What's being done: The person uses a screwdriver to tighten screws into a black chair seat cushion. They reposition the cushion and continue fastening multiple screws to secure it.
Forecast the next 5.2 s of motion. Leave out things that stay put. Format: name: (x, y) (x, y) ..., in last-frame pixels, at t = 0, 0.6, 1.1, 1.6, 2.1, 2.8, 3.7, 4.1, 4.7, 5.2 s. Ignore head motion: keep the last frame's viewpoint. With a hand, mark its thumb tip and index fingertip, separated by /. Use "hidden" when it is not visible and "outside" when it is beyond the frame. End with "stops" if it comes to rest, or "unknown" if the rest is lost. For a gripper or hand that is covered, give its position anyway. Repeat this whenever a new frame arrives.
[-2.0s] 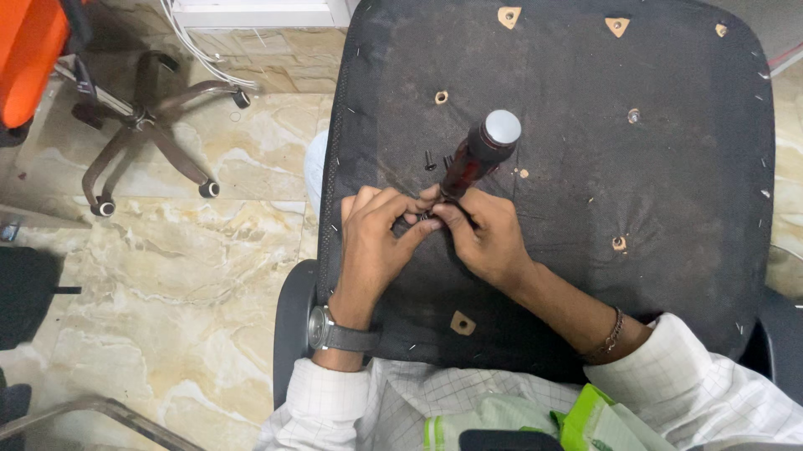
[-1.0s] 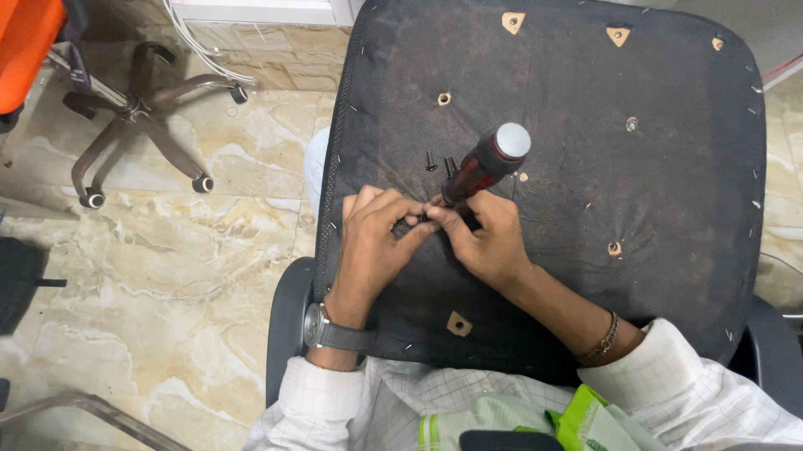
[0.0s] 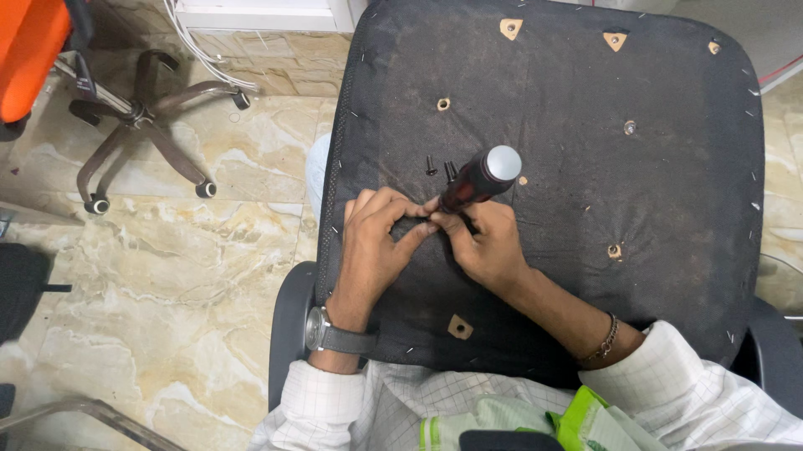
red and black screwdriver: (474, 184) (459, 183) (477, 168) (469, 173) (475, 167) (474, 166) (469, 185) (472, 178) (475, 175) (510, 192)

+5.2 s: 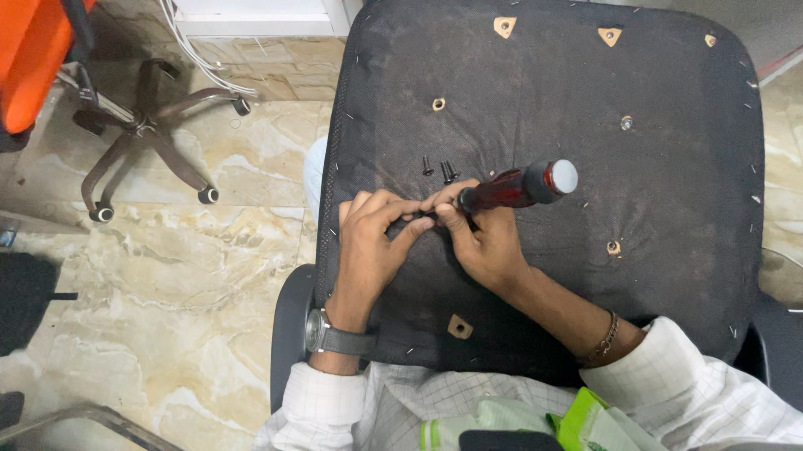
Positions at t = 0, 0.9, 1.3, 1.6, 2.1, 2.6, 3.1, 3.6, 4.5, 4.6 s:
red and black screwdriver: (506, 190) (497, 178) (475, 192) (481, 203) (476, 193) (467, 188) (473, 171) (452, 196) (471, 166) (470, 162)
right hand: (437, 205)/(435, 206) (438, 211)/(438, 212) (434, 216)/(432, 211) (432, 221)/(432, 214) (433, 216)/(424, 204) (433, 216)/(426, 207) (436, 211)/(427, 201) (427, 220)/(426, 215) (433, 212)/(426, 204) (431, 210)/(427, 201)

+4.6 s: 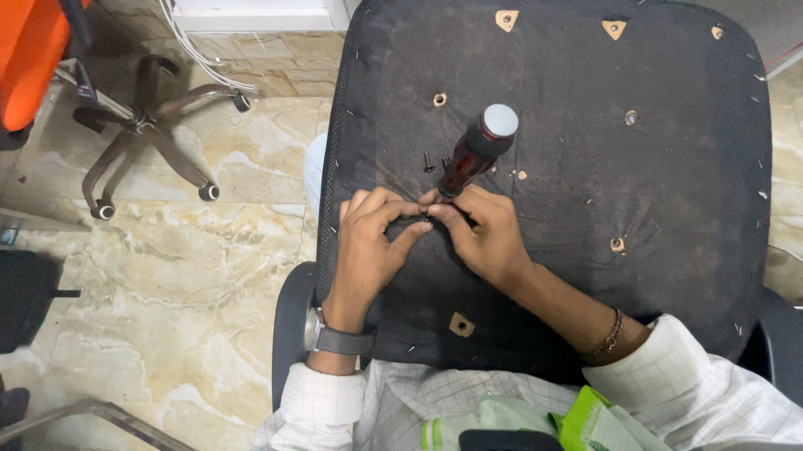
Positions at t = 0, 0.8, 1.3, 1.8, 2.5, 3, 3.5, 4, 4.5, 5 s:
red and black screwdriver: (472, 158) (461, 171) (479, 150) (444, 182) (445, 175) (459, 174) (455, 197) (434, 166) (446, 159) (454, 154)

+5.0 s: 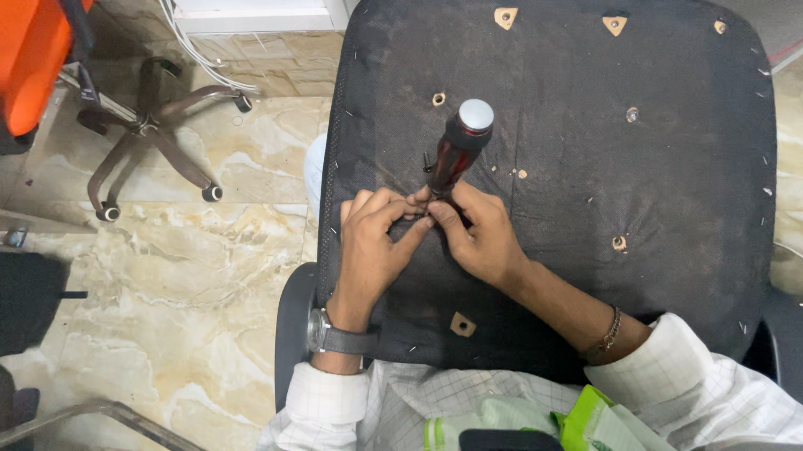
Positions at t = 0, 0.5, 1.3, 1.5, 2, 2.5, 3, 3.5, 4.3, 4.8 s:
red and black screwdriver: (455, 153) (452, 175) (456, 175) (468, 170) (469, 167) (473, 167) (476, 165) (472, 188) (454, 175) (460, 155)
right hand: (433, 204)/(421, 197) (428, 212)/(425, 207) (431, 210)/(428, 205) (430, 210)/(431, 203) (431, 208)/(428, 201) (432, 210)/(427, 198) (435, 208)/(435, 198) (431, 217)/(431, 211) (431, 214)/(421, 203) (432, 209)/(421, 198)

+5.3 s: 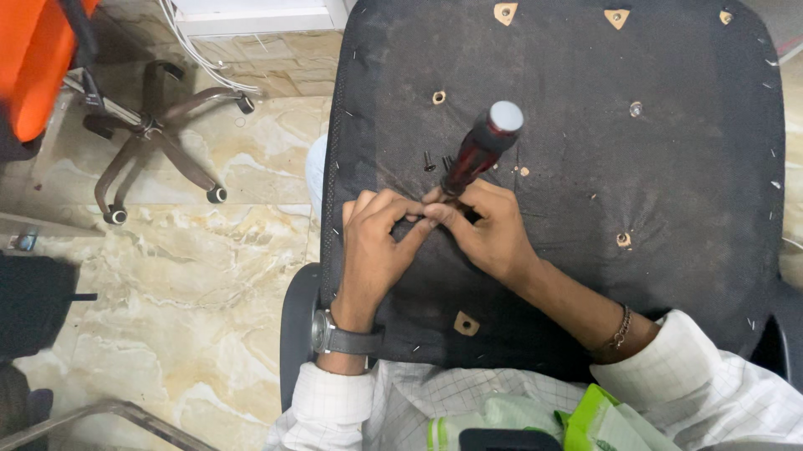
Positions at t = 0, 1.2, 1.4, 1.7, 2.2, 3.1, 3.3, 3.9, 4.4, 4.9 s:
red and black screwdriver: (477, 153) (458, 187) (465, 172) (471, 174) (468, 167) (486, 160) (483, 142) (478, 152) (479, 157) (469, 159)
right hand: (432, 212)/(431, 201) (436, 215)/(431, 209) (437, 211)/(433, 203) (438, 210)/(435, 201) (437, 208)/(433, 202) (433, 211)/(449, 208) (441, 200)/(436, 193) (438, 206)/(429, 202) stops

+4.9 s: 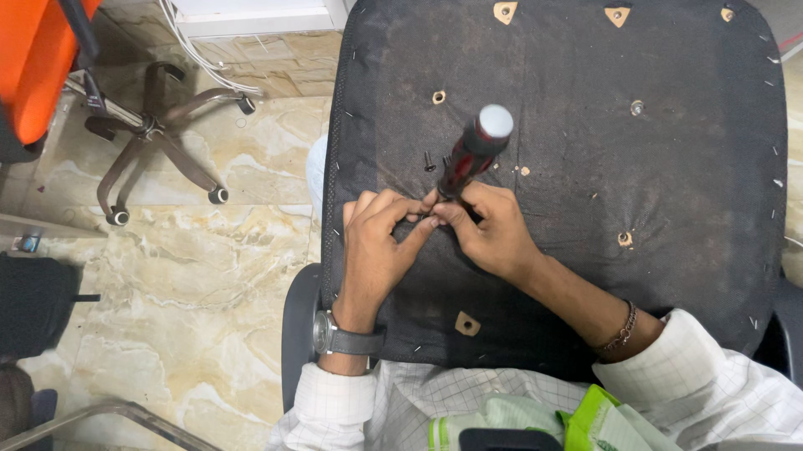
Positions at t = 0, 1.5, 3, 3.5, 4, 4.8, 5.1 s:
red and black screwdriver: (469, 158) (468, 167) (485, 162) (485, 158) (475, 159) (463, 155) (484, 165)
right hand: (437, 207)/(432, 202) (434, 213)/(437, 205) (439, 208)/(426, 202) (438, 207)/(439, 198) (438, 207)/(440, 200) (439, 206)/(431, 195) (436, 210)/(452, 212)

